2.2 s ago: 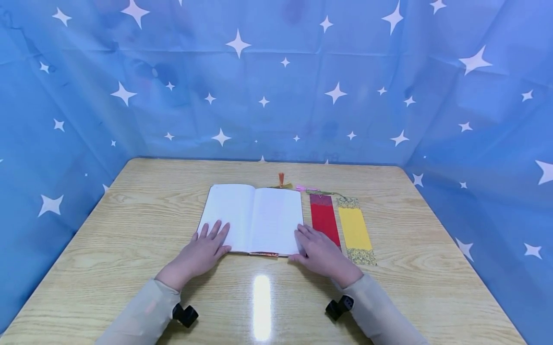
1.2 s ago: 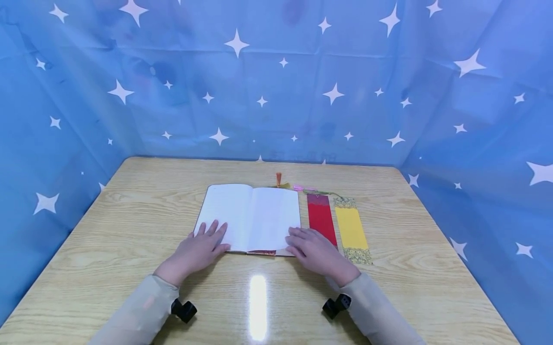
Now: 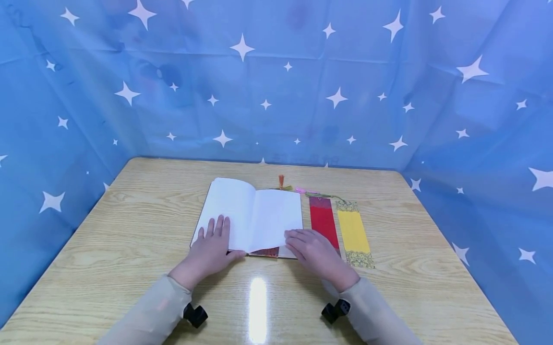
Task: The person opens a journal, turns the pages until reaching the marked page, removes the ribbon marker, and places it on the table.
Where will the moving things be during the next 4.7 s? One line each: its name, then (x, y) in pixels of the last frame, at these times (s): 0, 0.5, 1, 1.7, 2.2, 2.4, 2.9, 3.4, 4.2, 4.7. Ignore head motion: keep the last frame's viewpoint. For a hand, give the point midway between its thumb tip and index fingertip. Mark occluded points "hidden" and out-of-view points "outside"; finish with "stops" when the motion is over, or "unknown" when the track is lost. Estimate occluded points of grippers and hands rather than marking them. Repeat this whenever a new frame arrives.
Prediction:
red bookmark with orange tassel: (267, 252) (267, 252) (267, 252) (267, 252) (267, 252) (267, 252) (267, 252) (267, 252) (267, 252) (269, 223)
left hand: (243, 235) (259, 236) (263, 235) (250, 223) (245, 228) (240, 231) (235, 236) stops
right hand: (292, 245) (287, 243) (287, 239) (292, 235) (290, 240) (290, 241) (292, 239) (292, 237) (288, 228) (286, 230)

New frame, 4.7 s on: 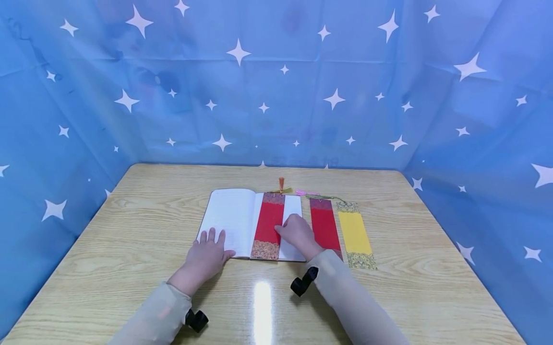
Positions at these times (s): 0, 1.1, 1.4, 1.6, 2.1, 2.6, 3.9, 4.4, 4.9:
red bookmark with orange tassel: (269, 225) (282, 224) (284, 226) (286, 226) (293, 227) (307, 226) (348, 226) (361, 226) (373, 230)
right hand: (286, 232) (297, 227) (299, 226) (301, 226) (309, 227) (324, 226) (367, 225) (378, 225) (391, 230)

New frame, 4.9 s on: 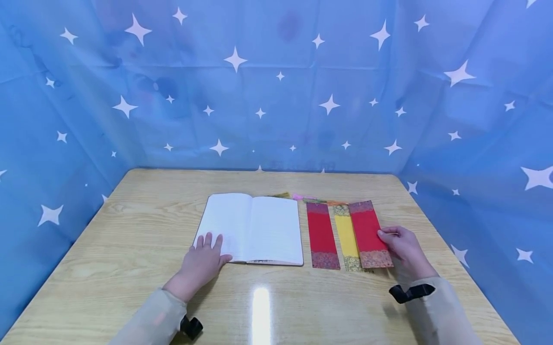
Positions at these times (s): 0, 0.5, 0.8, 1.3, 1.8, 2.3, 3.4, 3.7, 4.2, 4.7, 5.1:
right hand: (386, 232) (395, 234) (398, 236) (402, 237) (383, 235) (346, 240) (298, 249) (297, 252) (295, 252) (291, 250) (291, 249)

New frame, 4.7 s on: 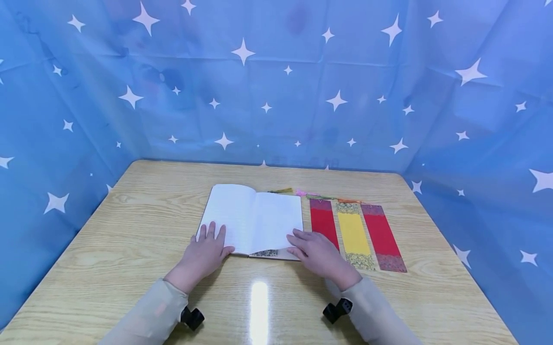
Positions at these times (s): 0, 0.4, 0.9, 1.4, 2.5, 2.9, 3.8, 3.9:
right hand: (294, 245) (294, 245) (293, 245) (295, 246) (285, 240) (282, 239) (289, 232) (290, 233)

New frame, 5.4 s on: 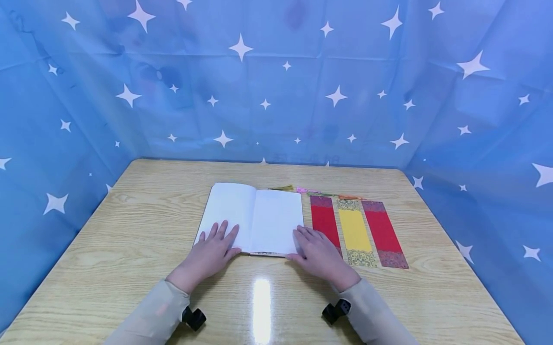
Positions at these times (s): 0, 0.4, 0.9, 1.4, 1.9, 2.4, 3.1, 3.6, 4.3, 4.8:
right hand: (297, 245) (298, 246) (294, 245) (289, 245) (285, 242) (284, 237) (284, 233) (288, 230) stops

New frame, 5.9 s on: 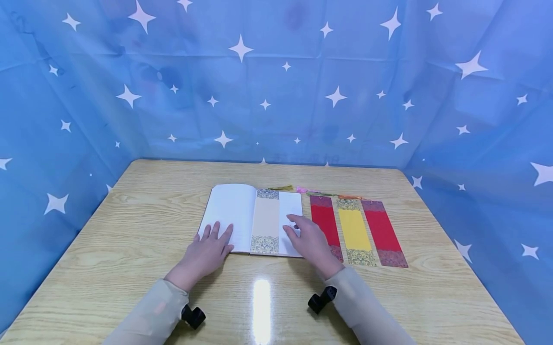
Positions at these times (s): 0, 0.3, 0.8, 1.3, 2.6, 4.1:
cream bookmark with patterned ends: (266, 220) (266, 220) (266, 220) (265, 221) (268, 222) (289, 222)
right hand: (292, 223) (288, 221) (284, 222) (283, 221) (283, 219) (302, 214)

